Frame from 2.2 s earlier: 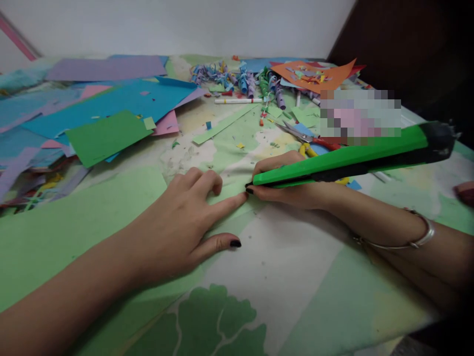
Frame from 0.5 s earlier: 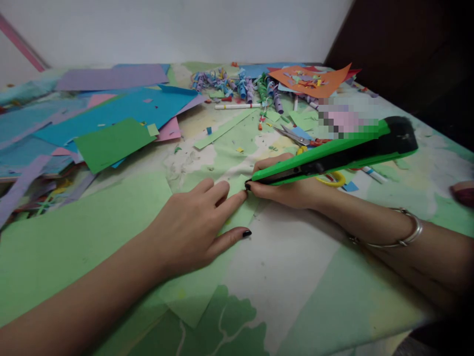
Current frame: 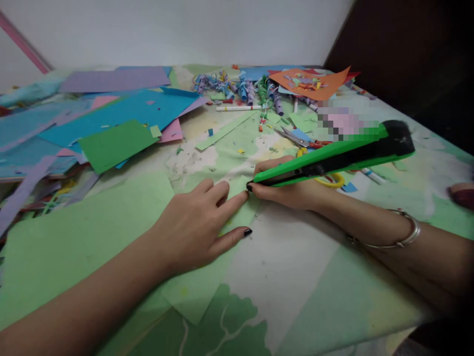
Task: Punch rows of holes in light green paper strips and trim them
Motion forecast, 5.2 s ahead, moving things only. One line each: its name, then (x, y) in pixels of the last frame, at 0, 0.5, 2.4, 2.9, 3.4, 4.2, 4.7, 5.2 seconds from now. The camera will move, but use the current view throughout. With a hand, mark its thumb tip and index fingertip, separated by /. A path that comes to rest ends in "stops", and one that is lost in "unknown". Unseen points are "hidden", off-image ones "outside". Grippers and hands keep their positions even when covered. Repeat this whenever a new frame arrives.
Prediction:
green utility knife: (330, 159) (299, 190) (358, 251) stops
light green paper strip: (209, 267) (223, 244) (218, 244) (224, 313) (217, 344) (217, 347) outside (239, 329)
left hand: (244, 226)/(244, 198) (243, 228)/(228, 206) (251, 227)/(243, 205) (248, 206)/(243, 205) (265, 233)/(256, 216) (256, 248)/(265, 227) (250, 264)/(250, 263) (264, 247)/(264, 239)
right hand: (251, 184)/(267, 190) (271, 159)/(262, 158) (255, 190)/(243, 195) (277, 174)/(273, 172) (278, 211)/(273, 211) (266, 244)/(276, 255) (258, 259)/(274, 268) (259, 233)/(273, 242)

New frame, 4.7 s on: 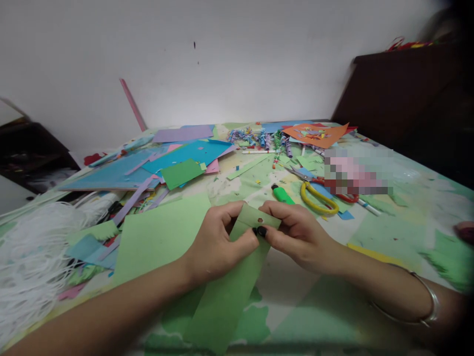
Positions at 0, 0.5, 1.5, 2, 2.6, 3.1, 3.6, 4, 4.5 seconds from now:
green utility knife: (284, 199) (284, 199) (331, 151) (275, 189) (275, 185) (287, 190) (268, 187) stops
light green paper strip: (232, 279) (248, 279) (259, 248) (260, 262) (261, 267) stops
left hand: (256, 233)/(256, 234) (265, 233)/(267, 232) (290, 312)/(277, 271) (265, 281)/(273, 277) (267, 284)/(274, 279) (265, 279)/(274, 280) stops
right hand: (260, 231)/(268, 238) (263, 226)/(272, 234) (294, 173)/(296, 169) (264, 210)/(267, 213) (265, 215)/(262, 210) (269, 208)/(264, 196) (256, 219)/(264, 202) (256, 222)/(264, 204) (256, 224)/(263, 206)

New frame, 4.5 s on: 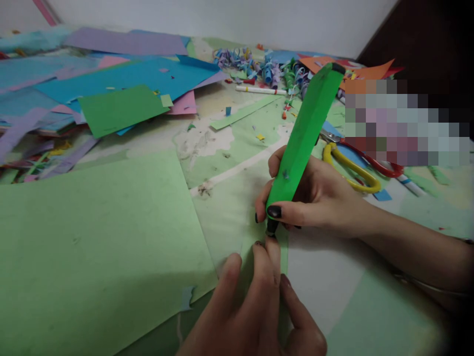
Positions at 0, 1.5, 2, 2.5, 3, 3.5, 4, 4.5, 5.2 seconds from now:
green utility knife: (304, 143) (322, 128) (323, 140) (316, 144) (316, 143) (318, 138) (314, 139) (326, 121) (304, 144)
light green paper strip: (262, 274) (267, 269) (284, 277) (286, 283) (286, 283) (286, 283) (286, 282) (320, 321) (330, 299)
left hand: (270, 293)/(287, 302) (278, 306)/(287, 281) (281, 309)/(295, 274) (281, 302)/(297, 274) (278, 300)/(296, 275) (280, 302)/(297, 276) (279, 302)/(296, 274) (286, 307)/(297, 262) (311, 336)/(287, 261)
right hand: (267, 216)/(279, 180) (281, 176)/(292, 153) (268, 215)/(277, 187) (265, 216)/(275, 190) (264, 216)/(275, 189) (264, 211)/(272, 190) (262, 208)/(274, 186) (259, 221)/(270, 198) (264, 216)/(267, 201)

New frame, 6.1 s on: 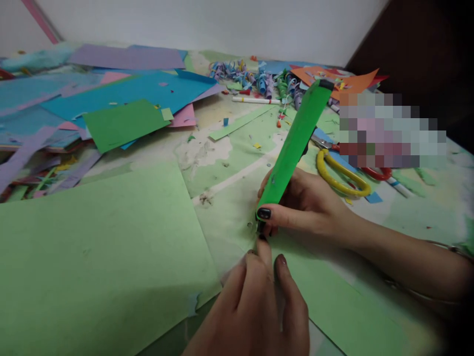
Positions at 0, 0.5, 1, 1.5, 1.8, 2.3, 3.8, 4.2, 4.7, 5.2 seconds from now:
green utility knife: (293, 151) (296, 151) (334, 171) (364, 184) (366, 187) (372, 184) (399, 231) (407, 240) (404, 218) (445, 168)
light green paper strip: (326, 293) (326, 294) (321, 294) (317, 290) (319, 289) (323, 290) (323, 247) (327, 253) (328, 251) (293, 222)
left hand: (264, 290)/(282, 267) (301, 312)/(282, 265) (296, 310)/(277, 264) (290, 304)/(279, 267) (289, 312)/(277, 269) (299, 311)/(279, 270) (250, 214)/(253, 196) (248, 216)/(249, 191) (251, 217)/(245, 190) (243, 212)/(242, 212)
right hand: (260, 215)/(262, 200) (261, 230)/(268, 204) (267, 228)/(269, 218) (271, 226)/(283, 222) (270, 225)/(286, 222) (274, 222)/(290, 221) (281, 213)/(291, 179) (282, 216)/(295, 184) (281, 214)/(287, 178) (321, 162)/(295, 156)

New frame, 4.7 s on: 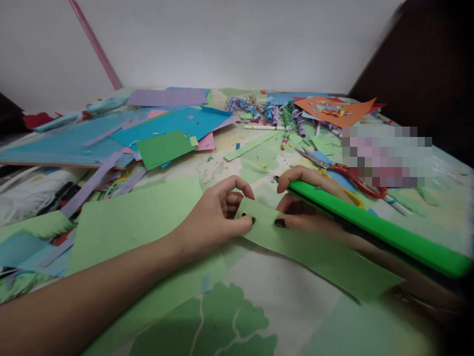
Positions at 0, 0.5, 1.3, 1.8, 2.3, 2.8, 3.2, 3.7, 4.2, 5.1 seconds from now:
green utility knife: (363, 223) (379, 188) (329, 224) (328, 224) (332, 229) (334, 229) (357, 215) (318, 211) (308, 201) (316, 191)
light green paper strip: (311, 249) (288, 228) (272, 245) (269, 246) (269, 248) (269, 248) (269, 227) (276, 209) (266, 141) (285, 319)
left hand: (254, 222)/(250, 200) (248, 218)/(247, 219) (236, 236)/(232, 236) (236, 239)/(233, 240) (236, 239)/(235, 242) (238, 239)/(234, 242) (251, 243)/(238, 221) (252, 245)/(244, 219) (218, 168)/(218, 166) (282, 234)/(268, 191)
right hand: (277, 219)/(281, 193) (302, 181)/(287, 176) (268, 231)/(252, 232) (269, 231)/(251, 232) (273, 235)/(250, 235) (275, 236)/(252, 236) (273, 208)/(264, 200) (302, 184)/(287, 157) (311, 181)/(296, 166) (296, 240)/(293, 224)

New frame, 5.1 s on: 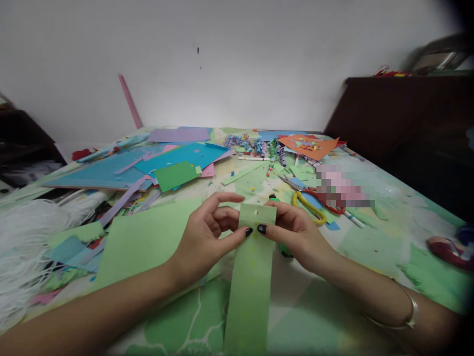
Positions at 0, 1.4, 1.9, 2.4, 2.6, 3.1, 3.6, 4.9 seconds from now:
light green paper strip: (251, 277) (247, 288) (252, 293) (250, 278) (240, 280) (251, 279) (256, 279) (264, 255)
left hand: (252, 229)/(245, 204) (250, 240)/(248, 246) (250, 246)/(250, 250) (249, 228)/(247, 228) (249, 228)/(245, 227) (257, 229)/(250, 235) (259, 230)/(252, 234) (248, 220)/(245, 223)
right hand: (257, 230)/(260, 223) (259, 242)/(259, 243) (263, 247)/(265, 247) (270, 214)/(263, 223) (264, 220)/(257, 223) (257, 232)/(258, 230) (258, 229)/(255, 231) unknown

